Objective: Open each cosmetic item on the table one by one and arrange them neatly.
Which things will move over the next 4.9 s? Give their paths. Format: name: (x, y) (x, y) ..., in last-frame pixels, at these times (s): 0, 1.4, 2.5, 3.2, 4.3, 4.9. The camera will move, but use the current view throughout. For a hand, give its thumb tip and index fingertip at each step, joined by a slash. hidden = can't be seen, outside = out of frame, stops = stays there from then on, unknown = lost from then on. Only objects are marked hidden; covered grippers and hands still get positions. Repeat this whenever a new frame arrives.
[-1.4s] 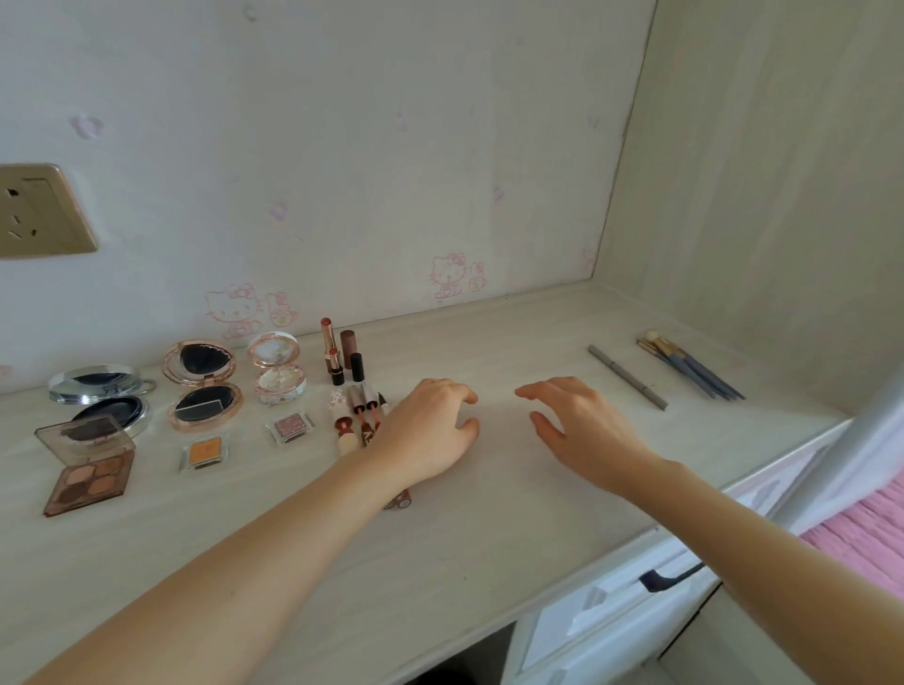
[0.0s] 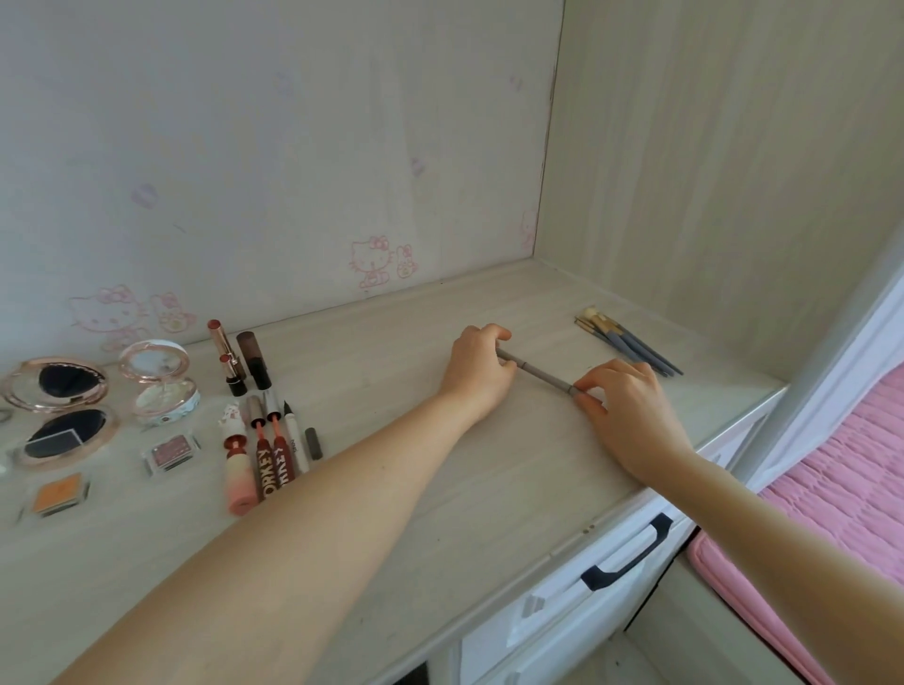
gray eyebrow pencil: (537, 373) (75, 587) (15, 624) (44, 590) (362, 499) (383, 517)
small gray pencil cap: (590, 400) (89, 585) (102, 603) (133, 558) (396, 429) (404, 437)
left hand: (508, 360)/(507, 336) (122, 583)/(144, 540) (51, 627)/(60, 605) (72, 555)/(73, 515) (376, 431)/(370, 389) (386, 482)/(360, 477)
right hand: (580, 388)/(575, 386) (172, 542)/(154, 546) (142, 584)/(129, 566) (164, 550)/(168, 532) (397, 432)/(399, 418) (405, 445)/(407, 425)

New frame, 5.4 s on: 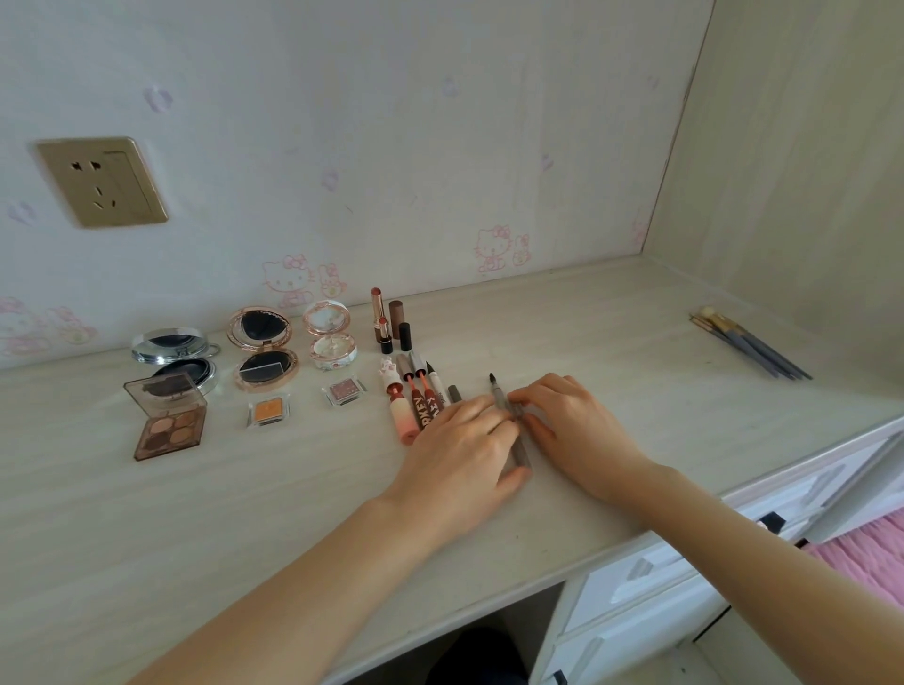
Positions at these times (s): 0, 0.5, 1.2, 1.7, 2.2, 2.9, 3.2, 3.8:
gray eyebrow pencil: (508, 419) (461, 392) (448, 379) (463, 400) stops
small gray pencil cap: (516, 408) (474, 395) (467, 389) stops
pair of blue-handled makeup brushes: (742, 346) (742, 346) (742, 346) (742, 346) (742, 346) (720, 360) (706, 317) (726, 343)
bunch of blue-handled makeup brushes: (754, 343) (754, 343) (754, 343) (754, 343) (754, 343) (763, 349) (768, 330) (771, 335)
left hand: (526, 464)/(512, 449) (488, 446)/(484, 447) (494, 432)/(495, 423) (605, 397)/(610, 390) (701, 356)/(702, 344) (726, 327)/(714, 331) (716, 301)/(700, 312) (712, 330)/(700, 329)
right hand: (529, 410)/(512, 398) (492, 401)/(475, 387) (511, 392)/(497, 373) (639, 377)/(627, 360) (765, 336)/(755, 338) (769, 332)/(763, 340) (774, 333)/(780, 334) (755, 333)/(776, 348)

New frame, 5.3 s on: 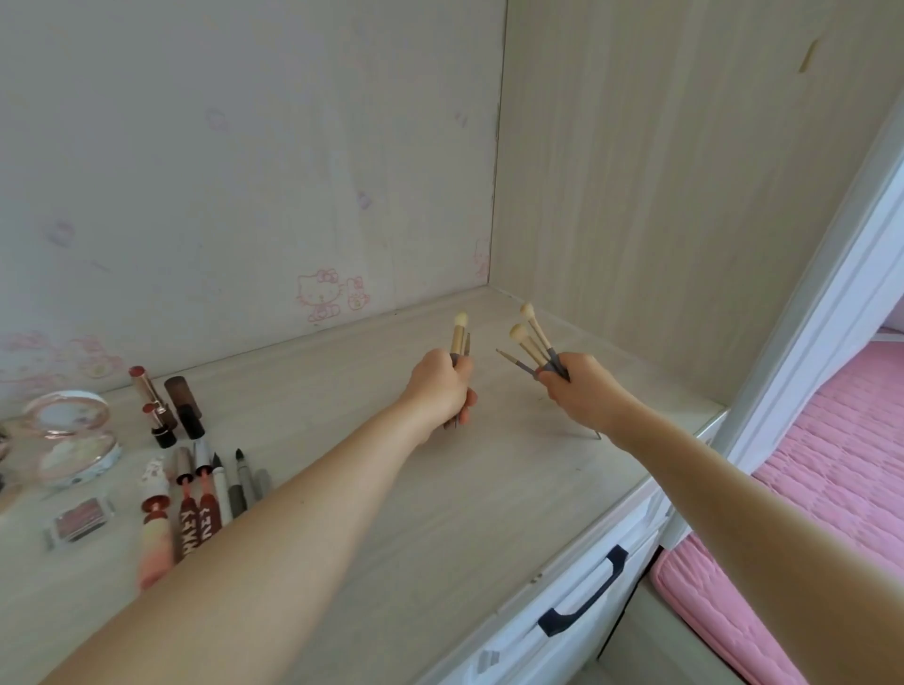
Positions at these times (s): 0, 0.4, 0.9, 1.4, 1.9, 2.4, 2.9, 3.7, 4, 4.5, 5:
pair of blue-handled makeup brushes: (459, 367) (373, 391) (113, 468) outside outside outside outside outside outside outside outside
bunch of blue-handled makeup brushes: (557, 367) (491, 401) (270, 508) outside outside outside outside outside outside outside outside
left hand: (461, 358)/(465, 374) (385, 384)/(399, 410) (163, 464)/(168, 484) outside outside outside outside outside outside outside outside
right hand: (540, 370)/(547, 389) (488, 398)/(474, 402) (295, 489)/(281, 485) outside outside outside outside outside outside outside outside

